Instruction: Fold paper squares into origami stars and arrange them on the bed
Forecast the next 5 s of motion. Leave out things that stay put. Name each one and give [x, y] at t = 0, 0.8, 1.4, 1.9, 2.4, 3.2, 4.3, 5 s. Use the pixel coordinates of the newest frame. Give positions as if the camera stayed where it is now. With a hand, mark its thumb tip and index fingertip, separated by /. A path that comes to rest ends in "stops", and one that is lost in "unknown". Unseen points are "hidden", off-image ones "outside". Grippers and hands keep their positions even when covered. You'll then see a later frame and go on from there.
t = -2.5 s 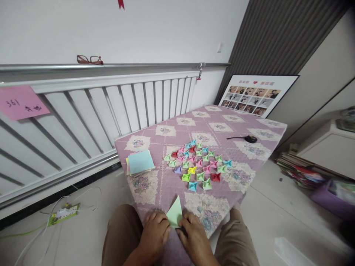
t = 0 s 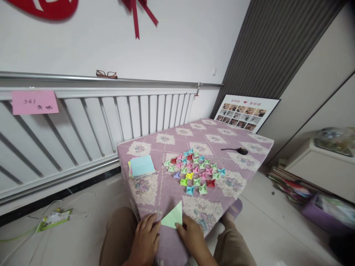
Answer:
light green origami paper: [174, 217] [162, 237] [164, 253] [165, 250] [162, 243] [170, 243] [171, 239] [170, 243]
left hand: [154, 236]/[161, 222] [163, 244]/[163, 244] [165, 255]/[167, 259] [164, 250]/[167, 235] unknown
right hand: [179, 223]/[179, 228] [169, 252]/[166, 254] [179, 255]/[178, 263] [168, 249]/[165, 254] [170, 244]/[168, 249] [176, 234]/[174, 231] [183, 239]/[174, 230] [180, 249]/[171, 235]

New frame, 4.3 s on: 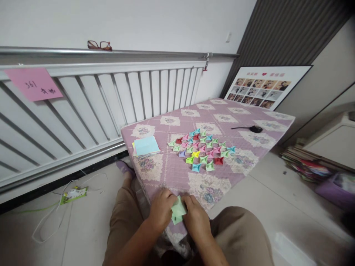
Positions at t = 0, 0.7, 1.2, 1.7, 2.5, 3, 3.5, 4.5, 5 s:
light green origami paper: [178, 210] [177, 213] [178, 211] [174, 212] [176, 211] [175, 218] [175, 223] [176, 226] [176, 220]
left hand: [169, 204]/[177, 202] [172, 212]/[176, 208] [177, 243]/[180, 222] [176, 243]/[179, 222] [173, 241]/[178, 221] [164, 215]/[164, 198] [170, 212]/[171, 217] [168, 212]/[167, 221] [175, 223]/[175, 216]
right hand: [190, 211]/[181, 202] [187, 218]/[178, 206] [185, 225]/[180, 208] [175, 235]/[173, 203] [181, 203]/[179, 198] [178, 202]/[182, 208] [178, 209]/[180, 215] [183, 210]/[186, 218] [179, 209]/[182, 216]

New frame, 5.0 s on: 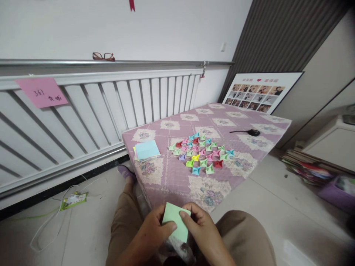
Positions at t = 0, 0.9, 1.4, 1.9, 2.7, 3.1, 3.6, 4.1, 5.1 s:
light green origami paper: [176, 221] [176, 213] [179, 211] stops
left hand: [175, 224]/[176, 218] [173, 215]/[176, 209] [175, 211]/[178, 200] [171, 208]/[175, 202] [171, 211]/[173, 214] [171, 212]/[172, 214] [173, 223]/[179, 214] [174, 223]/[180, 213] [171, 221]/[177, 212]
right hand: [180, 210]/[183, 217] [182, 210]/[182, 200] [187, 212]/[182, 206] [188, 210]/[186, 211] [189, 213]/[184, 211] [188, 211]/[184, 213] [186, 213]/[185, 208] [185, 209]/[182, 204] [185, 217]/[182, 217]

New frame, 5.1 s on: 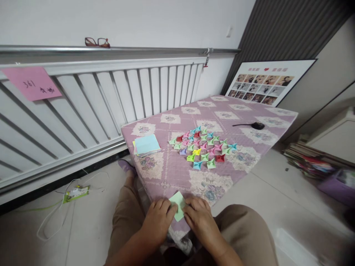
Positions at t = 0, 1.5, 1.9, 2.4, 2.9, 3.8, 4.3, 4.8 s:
left hand: [172, 216]/[177, 206] [174, 207]/[172, 197] [172, 205]/[173, 202] [170, 201]/[174, 198] [173, 207]/[171, 209] [169, 203]/[166, 207] [170, 202]/[166, 205] [167, 204]/[165, 206]
right hand: [186, 211]/[182, 211] [185, 207]/[184, 197] [185, 208]/[182, 195] [183, 202]/[182, 205] [180, 206]/[180, 208] [184, 203]/[188, 210] [182, 205]/[179, 202] [175, 211]/[174, 199]

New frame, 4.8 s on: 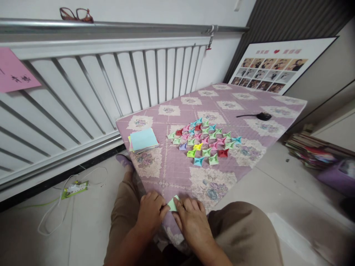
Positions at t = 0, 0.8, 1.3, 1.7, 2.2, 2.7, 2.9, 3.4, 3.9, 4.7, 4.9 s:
light green origami paper: [174, 204] [175, 204] [176, 204] [175, 200] [175, 194] [180, 196] [180, 203] [177, 206] stops
left hand: [166, 205]/[164, 207] [167, 210]/[171, 205] [170, 206]/[171, 205] [171, 200]/[173, 200] [174, 197]/[172, 189] [174, 199]/[177, 194] [172, 202]/[178, 196] [168, 205]/[176, 205] [172, 215]/[177, 206] [172, 227]/[178, 215] [171, 226]/[178, 215]
right hand: [175, 212]/[173, 199] [179, 211]/[173, 196] [177, 209]/[174, 197] [180, 200]/[179, 202] [182, 195]/[179, 198] [186, 198]/[182, 199] [186, 200]/[182, 200] [185, 204]/[181, 204] [184, 216]/[177, 203] [177, 205]/[175, 188] [184, 201]/[178, 198]

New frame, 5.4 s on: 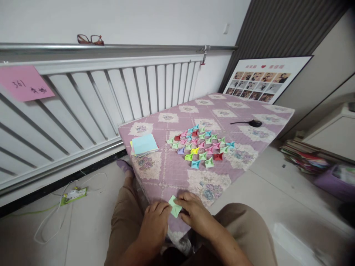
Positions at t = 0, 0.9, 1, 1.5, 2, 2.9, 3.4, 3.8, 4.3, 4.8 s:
left hand: [164, 216]/[173, 208] [166, 203]/[165, 206] [167, 203]/[164, 206] [167, 202]/[167, 201] [170, 205]/[177, 197] [171, 215]/[176, 198] [170, 204]/[176, 200] [171, 208]/[171, 211] [171, 203]/[172, 205] [171, 206]/[172, 206]
right hand: [182, 213]/[172, 203] [178, 201]/[181, 204] [178, 200]/[182, 203] [179, 198]/[182, 201] [181, 200]/[179, 200] [177, 210]/[173, 202] [181, 206]/[174, 203] [180, 209]/[181, 217] [181, 204]/[180, 206] [182, 207]/[181, 210]

